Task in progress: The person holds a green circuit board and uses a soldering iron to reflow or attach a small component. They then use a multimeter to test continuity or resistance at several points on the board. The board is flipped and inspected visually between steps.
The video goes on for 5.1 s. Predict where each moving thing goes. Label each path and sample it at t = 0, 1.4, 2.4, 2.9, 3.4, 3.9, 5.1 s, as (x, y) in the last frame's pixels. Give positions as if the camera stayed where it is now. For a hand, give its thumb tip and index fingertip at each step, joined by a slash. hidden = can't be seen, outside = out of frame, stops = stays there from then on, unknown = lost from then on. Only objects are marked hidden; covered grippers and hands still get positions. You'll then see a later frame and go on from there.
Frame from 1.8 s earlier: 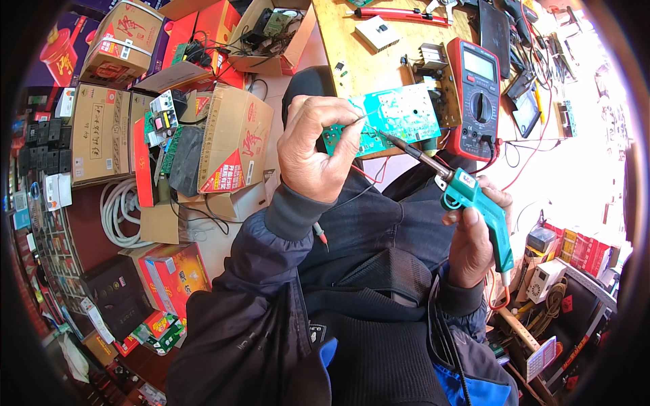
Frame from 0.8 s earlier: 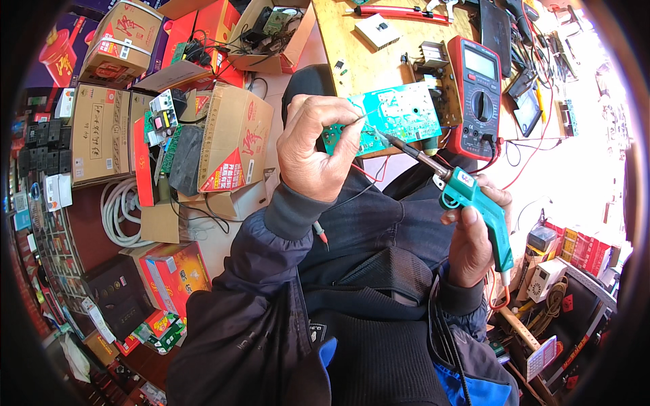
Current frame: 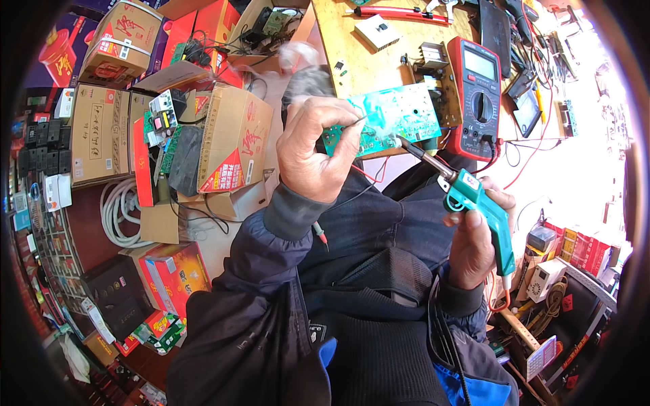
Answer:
green soldering iron gun: (471, 193) (490, 189) (486, 169) (483, 170) (484, 171) (484, 173) (491, 178)
short piece of solder wire: (360, 120) (347, 120) (357, 124) (358, 124) (359, 124) (360, 125) (338, 123)
left hand: (356, 127)/(351, 121) (345, 126)/(338, 121) (352, 127)/(346, 125) (356, 131)/(351, 125) (355, 132)/(351, 126) (356, 133)/(351, 127) (338, 132)/(329, 130)
right hand: (475, 212)/(487, 186) (494, 210)/(514, 185) (490, 183)/(503, 159) (487, 185)/(501, 161) (486, 185)/(501, 163) (486, 188)/(502, 162) (494, 195)/(507, 169)

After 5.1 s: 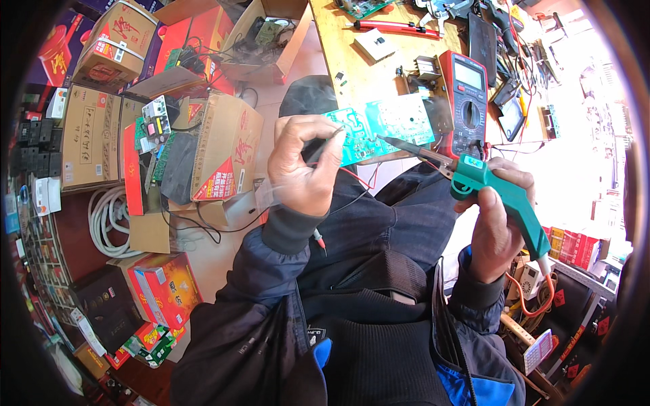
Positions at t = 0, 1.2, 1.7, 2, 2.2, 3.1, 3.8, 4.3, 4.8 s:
green soldering iron gun: (481, 178) (477, 176) (470, 175) (469, 175) (469, 175) (472, 176) (478, 175) (496, 179) (512, 181)
short piece of solder wire: (339, 130) (356, 134) (356, 134) (357, 134) (356, 134) (356, 133) (348, 132) (321, 127) (305, 116)
left hand: (339, 139)/(331, 136) (353, 139)/(351, 134) unknown
right hand: (486, 192)/(495, 169) (480, 191)/(493, 170) (470, 190)/(487, 168) (469, 189)/(486, 168) (470, 190)/(487, 168) (470, 190)/(488, 169) (482, 190)/(493, 169) (510, 195)/(514, 170) (530, 200)/(528, 172)

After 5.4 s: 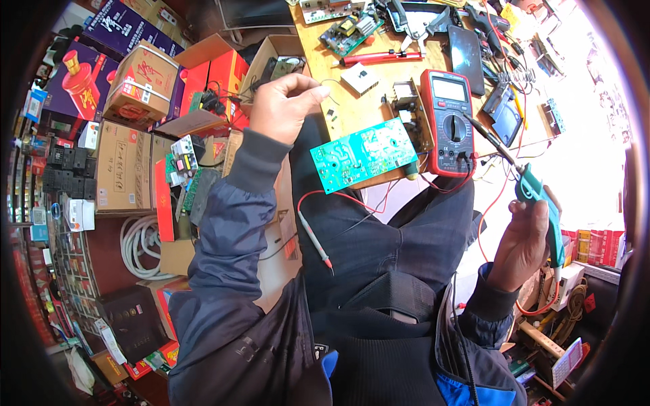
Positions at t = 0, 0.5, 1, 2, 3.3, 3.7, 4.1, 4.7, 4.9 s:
green circuit board: (364, 154) (364, 154) (364, 154) (364, 154) (363, 159) (351, 194) (330, 215) (346, 213) (349, 212)
green soldering iron gun: (530, 184) (543, 188) (560, 165) (585, 77) (545, 81) stops
short piece of solder wire: (329, 81) (342, 91) (353, 101) stops
left hand: (326, 91)/(324, 93) (323, 96)/(324, 94) (261, 161)/(265, 147) (327, 212)/(294, 143) (344, 191)/(328, 140) (327, 223)/(311, 167) (314, 239)/(296, 196) (328, 237)/(312, 199) (330, 236)/(314, 199)
right hand: (546, 206)/(546, 185) (551, 207)/(549, 188) (563, 176)/(560, 166) (577, 71)/(571, 70) (546, 151)/(549, 137) (403, 234)/(403, 217) (342, 229)/(335, 228) (346, 222)/(340, 213) (348, 221)/(342, 213)

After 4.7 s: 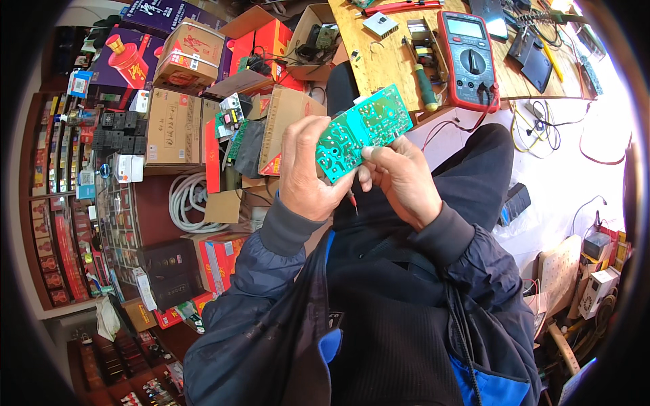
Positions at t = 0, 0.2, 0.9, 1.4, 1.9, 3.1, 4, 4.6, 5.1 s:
green circuit board: (362, 133) (364, 133) (357, 132) (358, 134) (358, 127) (370, 127) (368, 130) (352, 107) (337, 93)
left hand: (350, 165)/(328, 118) (351, 164)/(330, 118) (355, 167)/(323, 132) (360, 167)/(330, 138) (353, 168)/(322, 120) (358, 167)/(338, 117) (359, 168)/(334, 119) (324, 138)/(329, 119) (275, 125)/(335, 116)
right hand: (367, 149)/(362, 143) (368, 149)/(364, 143) (375, 140)/(374, 148) (380, 139)/(377, 150) (383, 139)/(381, 147) (377, 146)/(379, 139) (376, 147)/(380, 143) (388, 138)/(381, 126) (385, 142)/(383, 126)

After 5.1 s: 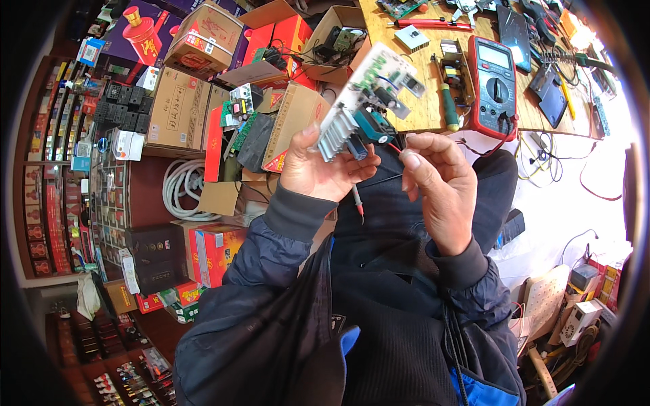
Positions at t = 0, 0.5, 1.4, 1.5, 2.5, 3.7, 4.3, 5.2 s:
green circuit board: (364, 99) (365, 96) (396, 131) (396, 131) (385, 112) (363, 88) (410, 95) (383, 80)
left hand: (297, 122)/(357, 121) (302, 111)/(378, 135) (378, 173)/(355, 113) (377, 172)/(355, 112) (342, 124)/(359, 118) (341, 111)/(381, 116) (394, 142)/(368, 87) (359, 114)/(349, 61)
right hand: (409, 157)/(408, 140) (410, 160)/(410, 140) (407, 156)/(397, 147) (407, 157)/(396, 148) (413, 155)/(401, 139) (432, 130)/(435, 107) (437, 117)/(430, 114) (459, 137)/(459, 116)

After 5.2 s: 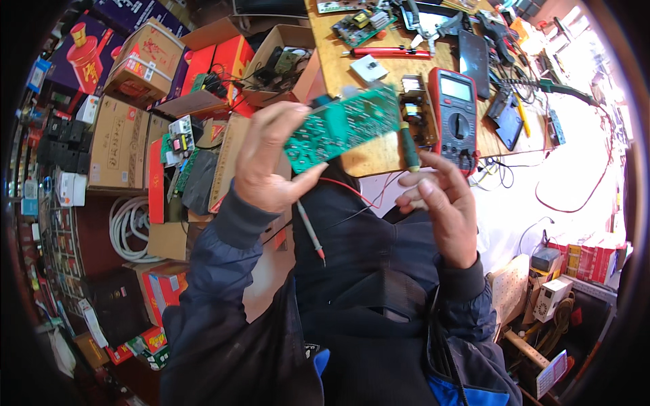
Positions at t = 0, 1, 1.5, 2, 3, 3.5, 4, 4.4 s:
green circuit board: (342, 127) (354, 140) (351, 133) (362, 141) (264, 124) (327, 151) (365, 140) (367, 138)
left hand: (315, 162)/(307, 109) (336, 177)/(322, 122) (317, 159)/(321, 128) (339, 184)/(329, 135) (245, 168)/(229, 123) (303, 189)/(290, 136) (341, 173)/(334, 119) (345, 169)/(332, 111)
right hand: (422, 183)/(419, 156) (430, 160)/(426, 138) (407, 188)/(403, 171) (365, 180)/(362, 167) (418, 193)/(414, 178) (502, 153)/(501, 148) (485, 145)/(488, 144) (459, 131)/(468, 127)

